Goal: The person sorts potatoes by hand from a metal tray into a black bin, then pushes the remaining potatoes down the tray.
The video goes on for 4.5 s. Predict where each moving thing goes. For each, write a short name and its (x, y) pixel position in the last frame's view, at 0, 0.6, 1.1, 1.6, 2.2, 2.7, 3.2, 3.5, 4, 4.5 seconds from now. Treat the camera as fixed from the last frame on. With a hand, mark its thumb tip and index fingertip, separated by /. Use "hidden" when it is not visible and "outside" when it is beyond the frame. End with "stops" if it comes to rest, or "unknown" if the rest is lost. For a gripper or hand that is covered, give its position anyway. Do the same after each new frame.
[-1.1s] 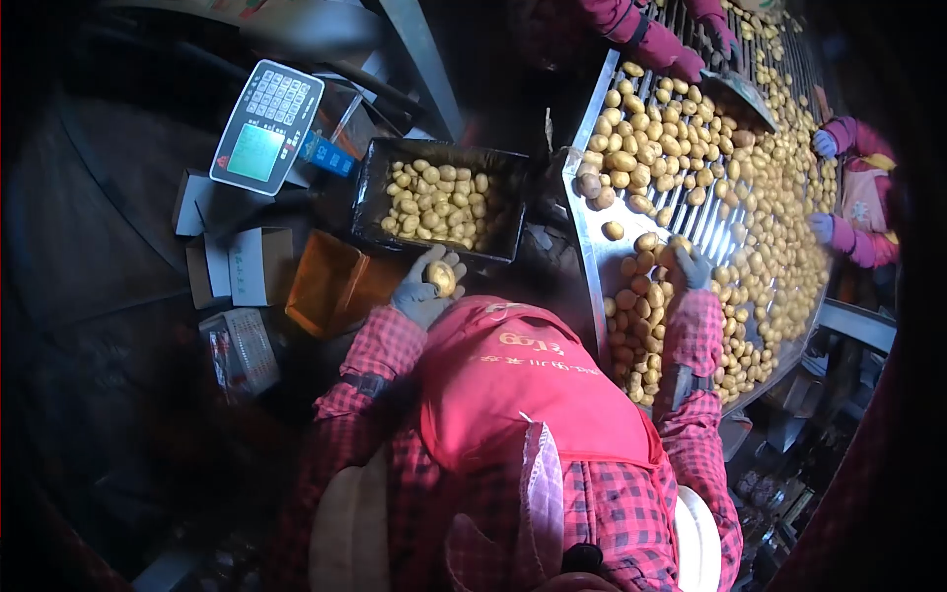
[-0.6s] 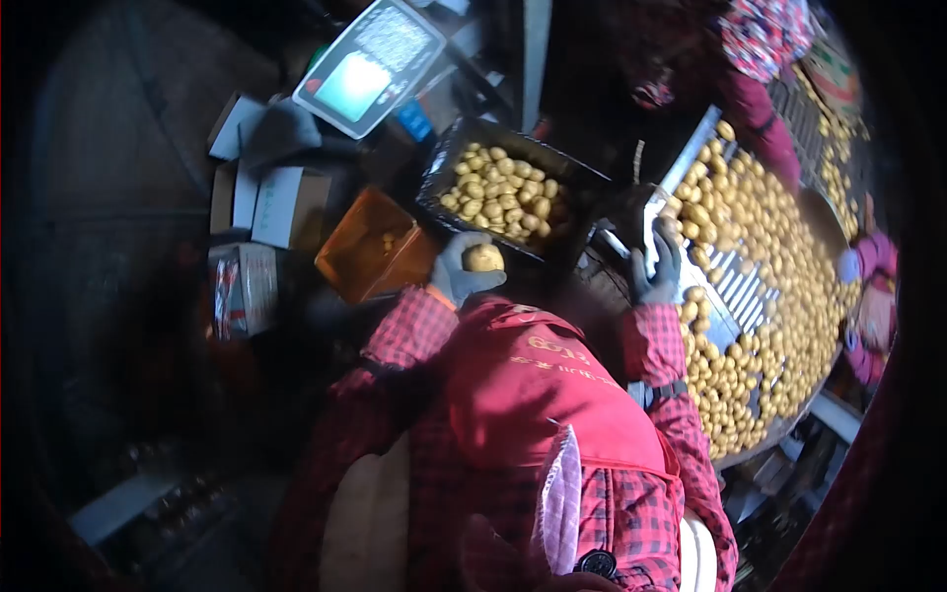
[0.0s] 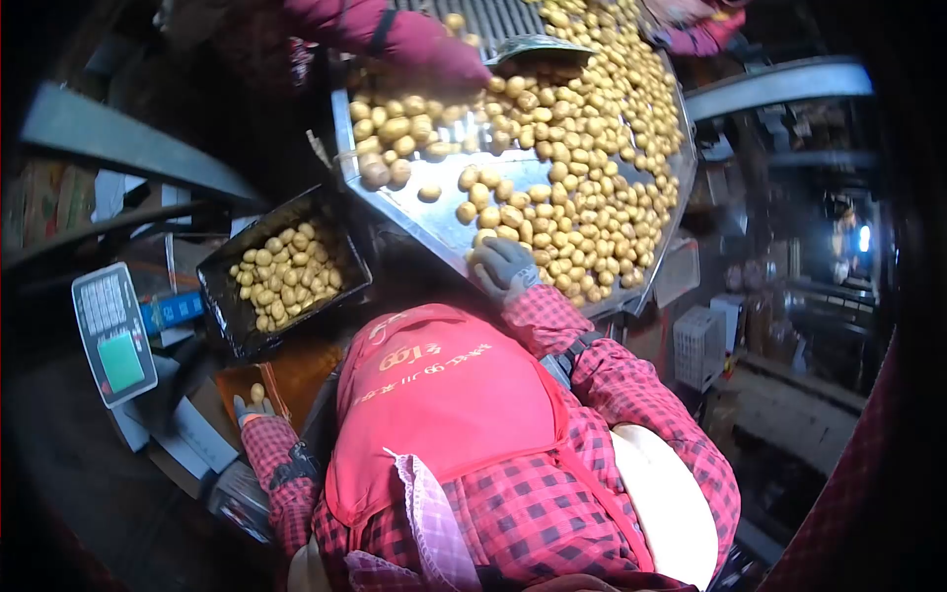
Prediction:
handful of yellow potatoes: hidden hidden hidden hidden hidden (518, 230) (528, 251) (567, 239) (535, 255) (546, 250)
left hand: (242, 394)/(250, 386) (310, 277)/(310, 272) (383, 235)/(381, 231) (429, 227)/(422, 226) (527, 206)/(520, 207) (514, 189)/(527, 203) (545, 220)/(538, 217) (572, 214)/(583, 233) (546, 238)/(550, 242) (545, 217)/(561, 233)
right hand: (478, 273)/(479, 251) (559, 250)/(581, 223) (609, 198)/(630, 182) (602, 201)/(603, 187) (567, 200)/(561, 190) (595, 139)/(607, 127) (588, 205)/(589, 195) (586, 172)/(587, 161) (567, 181)/(570, 164) (588, 202)/(592, 178)

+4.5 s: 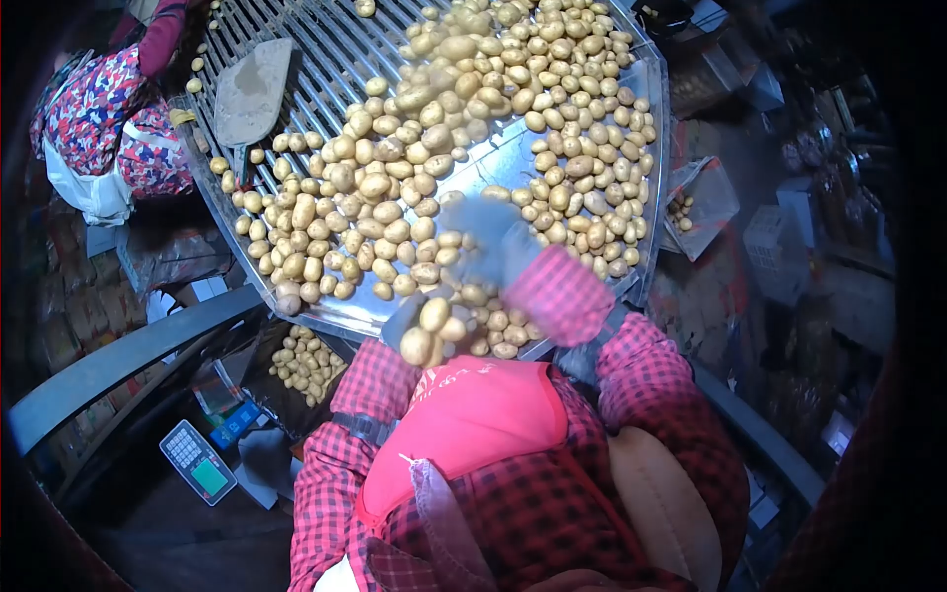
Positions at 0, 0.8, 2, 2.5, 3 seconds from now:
handful of yellow potatoes: (431, 332) (413, 337) (310, 381) hidden hidden
left hand: (416, 297)/(452, 296) (409, 339)/(419, 314) (319, 384)/(311, 374) (306, 360)/(313, 343) (383, 325)/(404, 316)
right hand: (462, 252)/(462, 213) (437, 321)/(416, 290) (328, 386)/(308, 349) (476, 292)/(473, 265) (420, 322)/(428, 260)

